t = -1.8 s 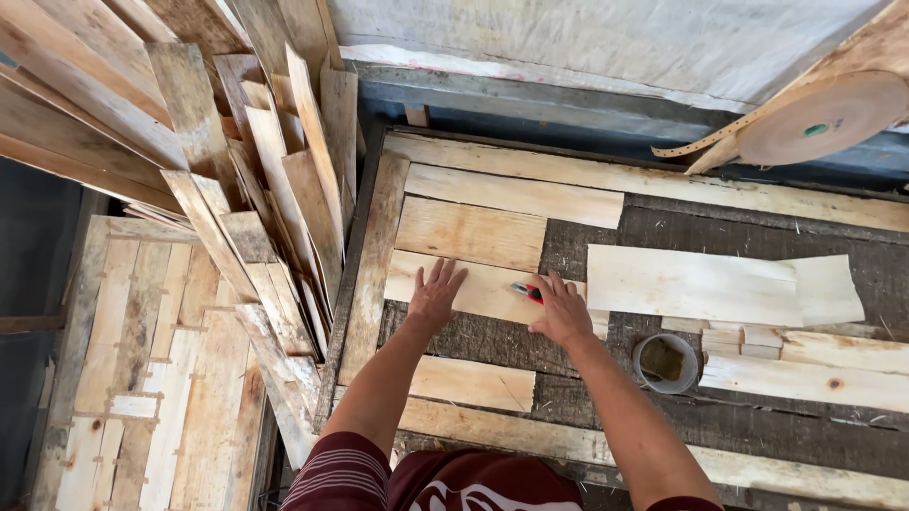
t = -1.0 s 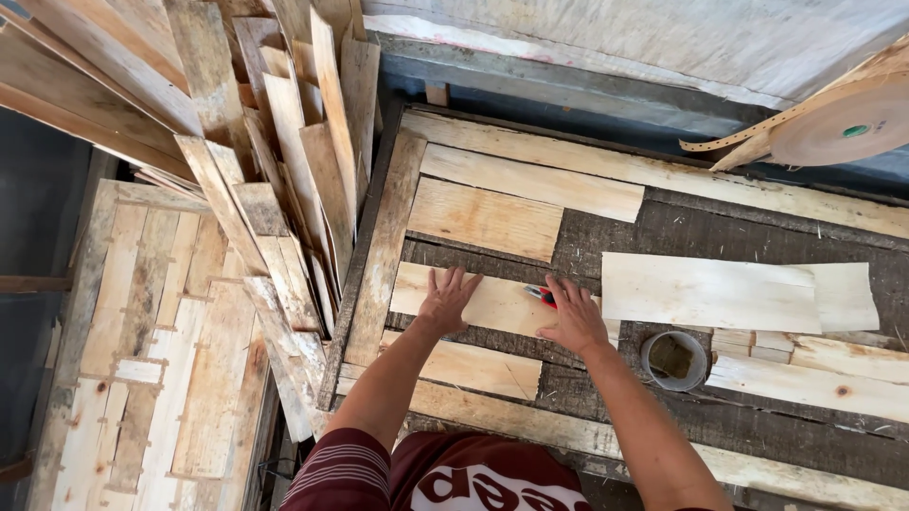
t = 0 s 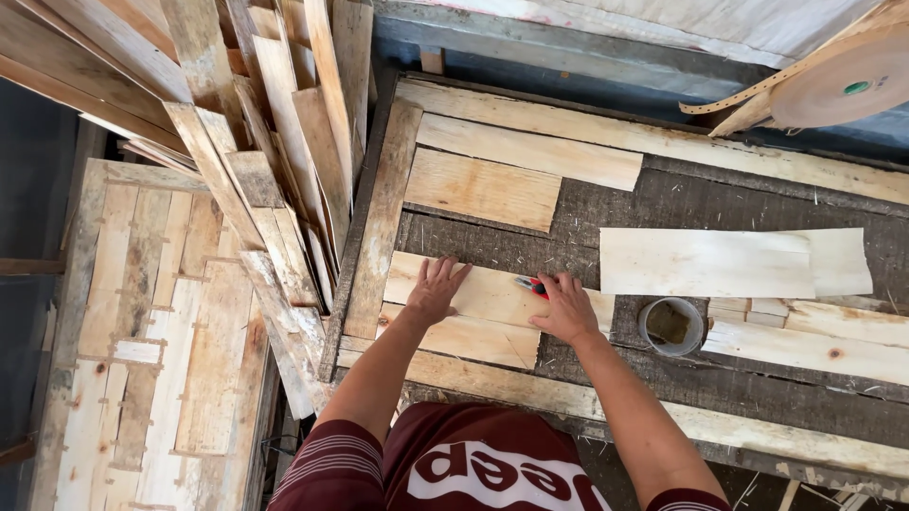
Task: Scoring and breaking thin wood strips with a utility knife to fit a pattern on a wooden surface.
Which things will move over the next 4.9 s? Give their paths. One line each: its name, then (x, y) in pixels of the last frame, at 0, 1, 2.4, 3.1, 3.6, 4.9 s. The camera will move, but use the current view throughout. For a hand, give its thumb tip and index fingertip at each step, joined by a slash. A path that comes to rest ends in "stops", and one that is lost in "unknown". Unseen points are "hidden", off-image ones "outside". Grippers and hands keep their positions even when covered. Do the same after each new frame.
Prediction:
red utility knife: (535, 287) (535, 318) (541, 319) (540, 301) (549, 315) (544, 277)
left hand: (456, 314)/(467, 262) (454, 316)/(466, 262) (453, 310)/(465, 258) (471, 303)/(466, 265) (475, 311)/(469, 268) (478, 332)/(469, 268)
right hand: (530, 324)/(542, 273) (529, 329)/(544, 325) (528, 332)/(540, 328) (532, 304)/(544, 309) (535, 322)/(552, 325) (546, 287)/(552, 265)

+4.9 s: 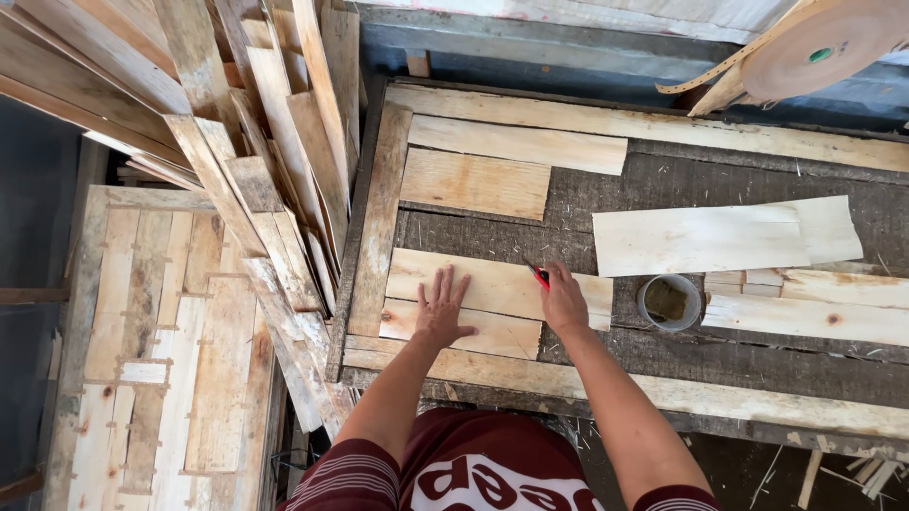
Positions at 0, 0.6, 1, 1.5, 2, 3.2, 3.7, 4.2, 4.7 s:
red utility knife: (540, 277) (540, 281) (590, 281) (662, 281) (669, 237) (638, 174) (637, 173) (666, 203) (675, 242)
short wood strip with a knot: (463, 331) (468, 330) (495, 324) stops
long narrow pale wood strip: (517, 143) (517, 143) (517, 143) (517, 143) (517, 143) (517, 157) (520, 159) (534, 184) (541, 286)
long wide white veneer sheet: (699, 240) (699, 240) (699, 240) (699, 240) (692, 253) (692, 263) stops
left hand: (478, 335)/(465, 272) (483, 334)/(469, 276) (512, 291)/(496, 274) (589, 294)/(582, 279) (607, 280)/(598, 265) (553, 225)/(531, 201) (547, 224)/(530, 202) (591, 204)/(572, 181) (601, 248)/(585, 263)
right hand: (543, 286)/(547, 264) (544, 292)/(546, 269) (589, 284)/(594, 276) (667, 295)/(676, 285) (674, 248)/(676, 233) (626, 173)/(626, 174) (621, 176)/(622, 179) (650, 205)/(648, 213) (660, 252)/(653, 256)

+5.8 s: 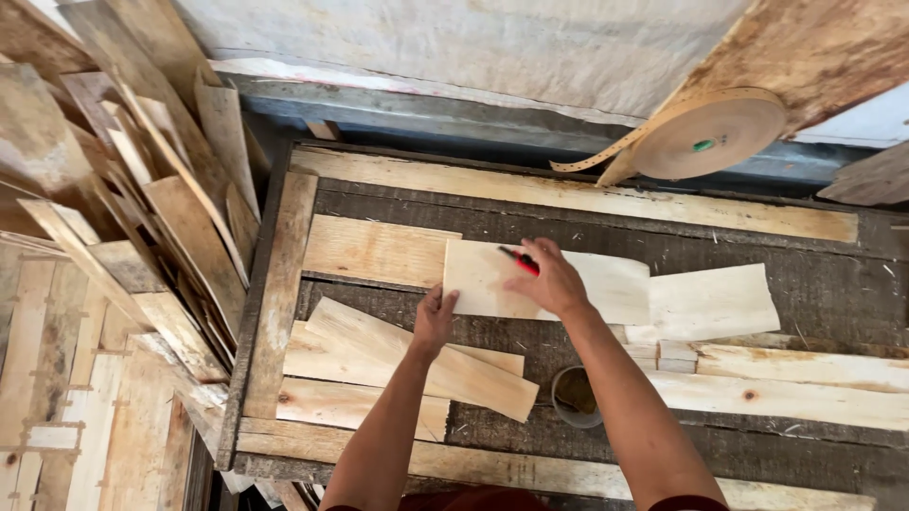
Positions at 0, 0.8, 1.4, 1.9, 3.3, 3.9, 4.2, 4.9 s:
red utility knife: (523, 261) (444, 247) (440, 226) (382, 225) (372, 221) (436, 227) (515, 238) (518, 234)
short wide orange-grained wood piece: (379, 253) (379, 253) (377, 272) (362, 296) (374, 299) stops
long wide white veneer sheet: (547, 282) (492, 272) (489, 254) (442, 245) (435, 241) stops
left hand: (456, 292)/(462, 287) (386, 256)/(394, 248) (379, 261)/(370, 239) (336, 257)/(325, 239) (340, 249)/(308, 230) (341, 247)/(330, 225) (404, 248)/(392, 220) (419, 243)/(405, 218)
right hand: (506, 280)/(526, 240) (445, 304)/(445, 226) (435, 279)/(443, 206) (386, 272)/(381, 203) (373, 268)/(374, 201) (422, 233)/(447, 209) (501, 240)/(519, 234) (496, 239)/(518, 231)

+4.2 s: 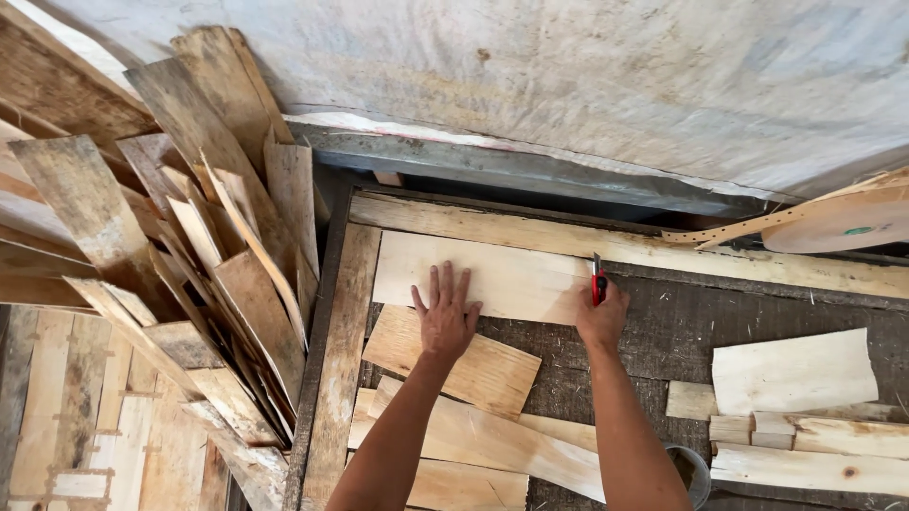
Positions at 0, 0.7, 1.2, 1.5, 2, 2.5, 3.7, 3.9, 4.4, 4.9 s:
red utility knife: (598, 285) (602, 281) (603, 280) (627, 278) (617, 254) (612, 252) (597, 266) stops
left hand: (478, 299)/(463, 266) (494, 292)/(475, 262) (524, 278)/(513, 237) (527, 278)/(514, 238) (527, 279)/(513, 238) (526, 280)/(513, 238) (509, 331)/(512, 247) (503, 327)/(512, 248) (498, 327)/(510, 246) (494, 323)/(509, 247)
right hand: (583, 287)/(600, 279) (577, 286)/(600, 277) (580, 285)/(605, 276) (609, 278)/(613, 272) (597, 259)/(606, 257) (590, 255)/(602, 254) (573, 273)/(599, 261) (573, 275)/(602, 259) stops

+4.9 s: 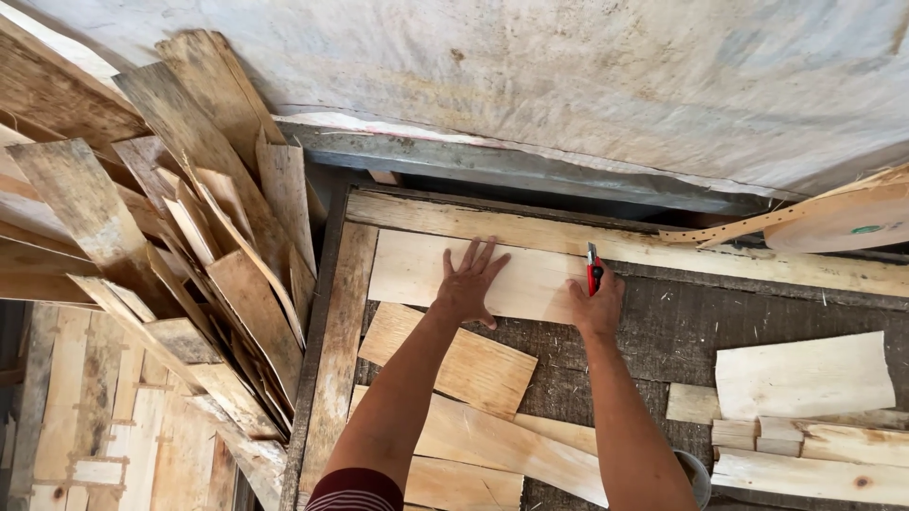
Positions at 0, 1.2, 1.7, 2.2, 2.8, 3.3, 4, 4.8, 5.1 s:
red utility knife: (594, 273) (591, 272) (603, 278) (553, 370) (548, 370) (547, 348) stops
short wide orange-grained wood piece: (449, 361) (449, 361) (449, 361) (438, 372) (442, 370) (436, 351) stops
left hand: (490, 331)/(506, 254) (475, 304)/(456, 266) (442, 316)/(437, 281) (384, 351)/(365, 329) (364, 356)/(352, 336) (365, 352)/(354, 329) stops
right hand: (568, 282)/(601, 261) (571, 282)/(598, 263) (581, 284)/(605, 272) (542, 374)/(540, 363) (533, 371)/(536, 361) (530, 350)/(531, 338) stops

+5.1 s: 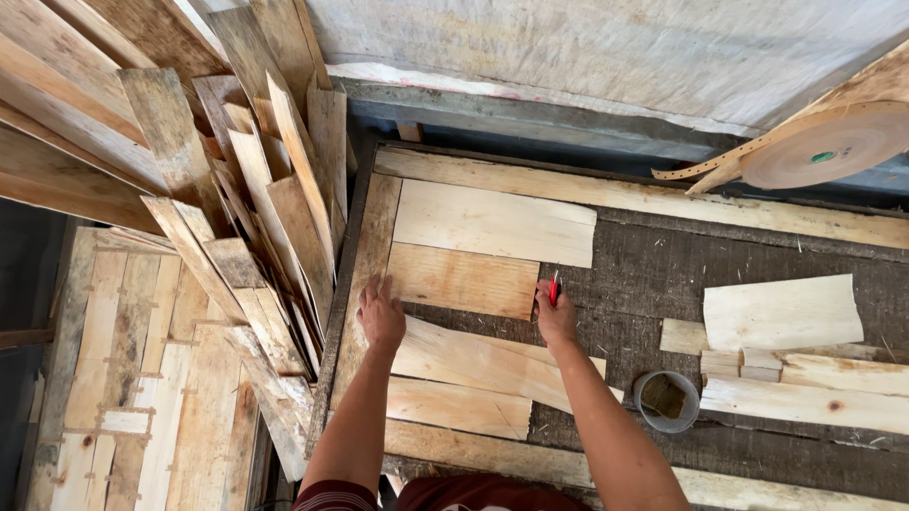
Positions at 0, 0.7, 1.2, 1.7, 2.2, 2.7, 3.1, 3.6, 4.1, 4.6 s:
red utility knife: (554, 291) (507, 371) (536, 324) (495, 361) (495, 354) (507, 384) (537, 399) (535, 388) (533, 389) (520, 371)
long narrow pale wood strip: (500, 365) (507, 371) (532, 322) stops
left hand: (396, 300)/(389, 277) (452, 373)/(446, 368) (471, 400)/(455, 352) (476, 406)/(464, 357) (466, 416)/(461, 376) (467, 417)/(470, 379) (471, 423)/(475, 382) (464, 419)/(468, 378) (463, 406)/(459, 361) (464, 406)/(451, 358)
right hand: (541, 291)/(540, 283) (505, 394)/(511, 347) (530, 341)/(543, 301) (494, 372)/(498, 344) (490, 375)/(500, 333) (499, 397)/(510, 368) (529, 403)/(544, 397) (522, 398)/(542, 385) (518, 398)/(536, 387) (516, 379)/(526, 370)

